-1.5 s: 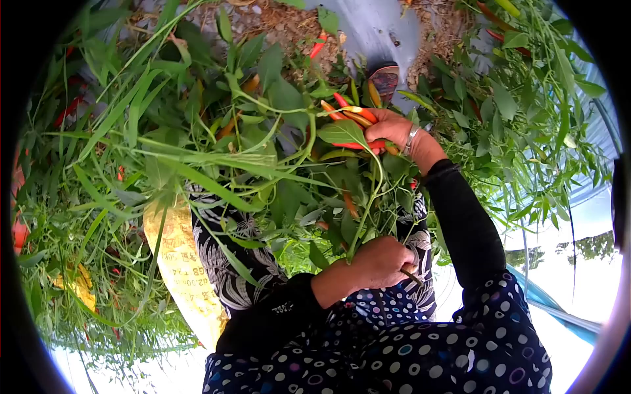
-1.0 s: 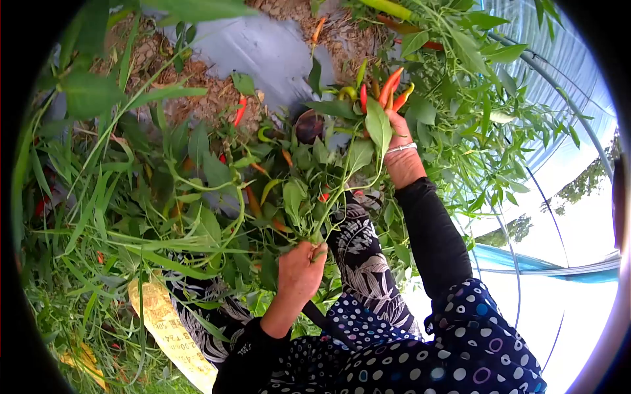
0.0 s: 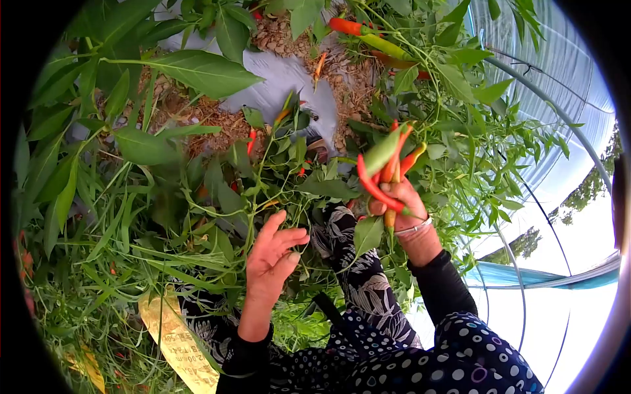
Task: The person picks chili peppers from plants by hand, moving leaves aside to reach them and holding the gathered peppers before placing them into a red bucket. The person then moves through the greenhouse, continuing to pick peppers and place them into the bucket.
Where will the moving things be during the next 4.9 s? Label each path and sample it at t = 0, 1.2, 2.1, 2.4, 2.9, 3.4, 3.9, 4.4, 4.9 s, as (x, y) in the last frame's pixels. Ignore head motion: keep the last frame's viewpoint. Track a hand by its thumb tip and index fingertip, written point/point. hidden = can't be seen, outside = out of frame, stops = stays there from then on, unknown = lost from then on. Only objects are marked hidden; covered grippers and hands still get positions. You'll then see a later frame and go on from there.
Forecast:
bunch of orange and red chili peppers: (386, 175) (240, 252) (245, 257) (244, 257) (242, 258) (240, 257) (236, 257) (254, 265) (202, 269)
bunch of red chili peppers: (346, 27) (355, 90) (415, 35) (483, 66) outside (421, 75) outside outside outside
left hand: (306, 263)/(277, 212) (247, 245)/(248, 234) (250, 246)/(250, 238) (248, 246)/(249, 238) (247, 247)/(249, 238) (245, 247)/(248, 238) (242, 245)/(244, 235) (241, 238)/(247, 226) (198, 258)/(203, 242)
right hand: (386, 188)/(375, 171) (389, 47)/(377, 55) outside outside outside outside outside outside outside

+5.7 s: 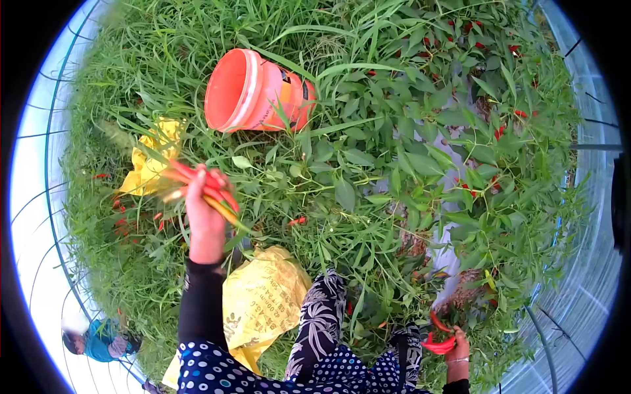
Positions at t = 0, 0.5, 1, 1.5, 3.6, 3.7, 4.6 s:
red plastic bucket: (256, 92) (256, 94) (254, 110) (252, 143) (246, 125) stops
bunch of red chili peppers: (440, 340) (401, 359) (392, 327) (235, 136) hidden hidden hidden
left hand: (203, 171)/(206, 169) (247, 98)/(232, 95) (269, 142)/(264, 141) (268, 179)/(268, 172) outside outside unknown
right hand: (459, 332)/(456, 327) (424, 355)/(418, 352) (417, 315)/(413, 312) (255, 136)/(259, 122) (476, 333)/(479, 321) (470, 382)/(472, 371) outside

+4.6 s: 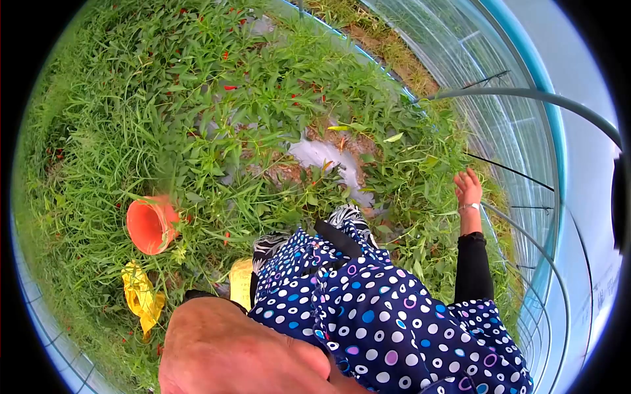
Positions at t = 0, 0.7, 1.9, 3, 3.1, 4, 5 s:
left hand: outside (503, 247)/(518, 259) (278, 50)/(275, 49) (326, 114)/(326, 114) (324, 114)/(322, 117) (310, 97)/(311, 104) (288, 89)/(282, 92)
right hand: (464, 175)/(466, 169) (491, 83)/(495, 79) (500, 92)/(500, 93) (362, 86)/(359, 86) (360, 94)/(357, 94) (356, 113)/(354, 114) (311, 91)/(310, 91)

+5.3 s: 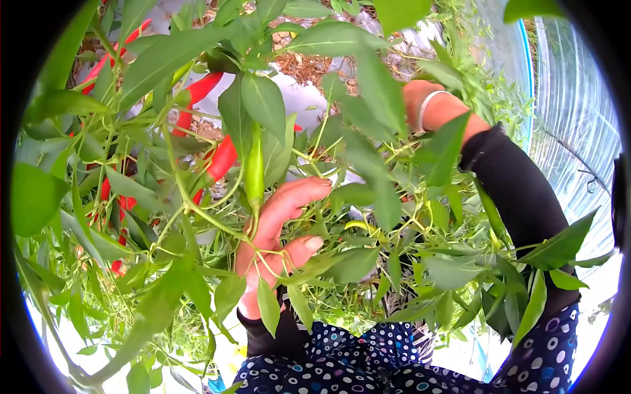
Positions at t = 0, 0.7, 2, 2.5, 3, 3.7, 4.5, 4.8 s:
small bunch of red chili peppers: hidden (471, 85) (356, 98) (381, 181) (448, 230) outside outside (118, 364)
left hand: (318, 254)/(317, 190) (311, 230)/(305, 179) (334, 258)/(349, 246) (367, 356)/(370, 337) (310, 389)/(311, 379) outside outside/(181, 393) (111, 366)/(101, 346)
right hand: (410, 123)/(403, 110) (454, 108)/(448, 75) (297, 91)/(288, 93) (403, 210)/(397, 181) (436, 260)/(442, 246) outside unknown

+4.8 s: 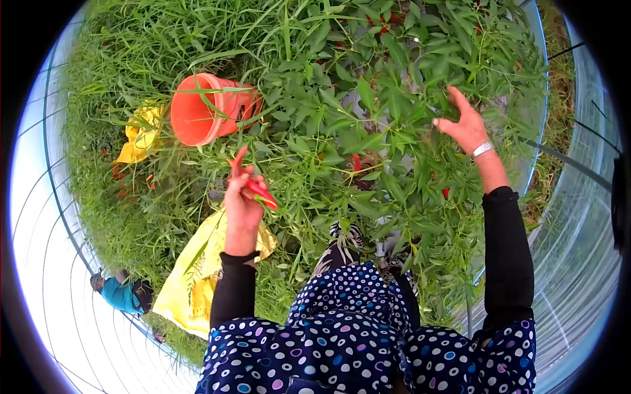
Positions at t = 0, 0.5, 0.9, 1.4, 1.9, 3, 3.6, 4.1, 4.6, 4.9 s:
bunch of long red chili peppers: hidden hidden hidden hidden hidden (433, 169) (446, 155) (416, 186) (393, 198) (386, 199)
pepper plant with red and green chilies: (414, 163) (440, 199) (436, 210) (442, 208) (437, 206) (438, 218) (443, 209) (444, 204) stops
left hand: (246, 176)/(243, 154) (299, 111)/(300, 104) (430, 216)/(402, 183) (440, 244)/(437, 227) (444, 255)/(446, 235) (447, 256)/(445, 243) (441, 243)/(439, 232) (422, 195)/(421, 193) (397, 204)/(394, 206) (389, 206)/(388, 206)
right hand: (440, 122)/(453, 90) (430, 223)/(431, 210) (420, 250)/(429, 231) (465, 227)/(464, 213) (461, 216)/(470, 193) (448, 174)/(451, 164) (459, 174)/(455, 165) (431, 210)/(430, 200) (462, 173)/(460, 172) (446, 204)/(446, 203)

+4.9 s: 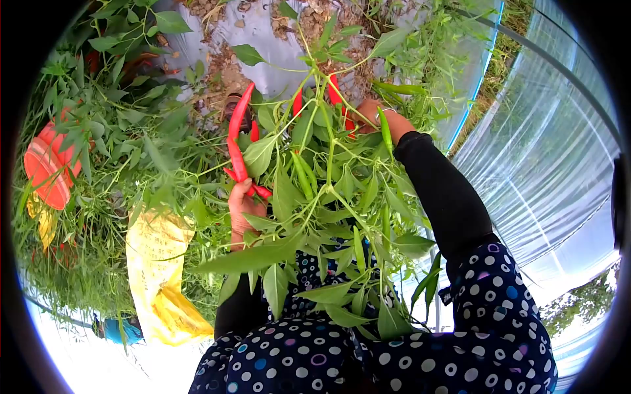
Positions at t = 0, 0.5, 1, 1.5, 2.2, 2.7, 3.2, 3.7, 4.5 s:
bunch of long red chili peppers: (242, 167) (239, 164) (239, 164) (238, 162) (250, 164) (249, 165) (256, 221) (280, 307) (88, 302)
pair of red chili peppers: (350, 124) (373, 119) (430, 173) (467, 187) (361, 78) (344, 76) (452, 104) (358, 320) hidden
left hand: (247, 179)/(251, 173) (245, 179)/(250, 167) (243, 176)/(256, 172) (237, 180)/(245, 174) (274, 196)/(264, 180) (274, 235)/(268, 201) (277, 244)/(262, 214) (300, 334)/(277, 285) (73, 304)/(75, 293)
right hand: (352, 124)/(354, 119) (363, 119)/(358, 120) (404, 154)/(391, 145) (469, 173)/(459, 165) (362, 95)/(366, 91) (338, 89)/(336, 95) (434, 92)/(435, 83) (347, 310)/(338, 273) (254, 326)/(238, 297)

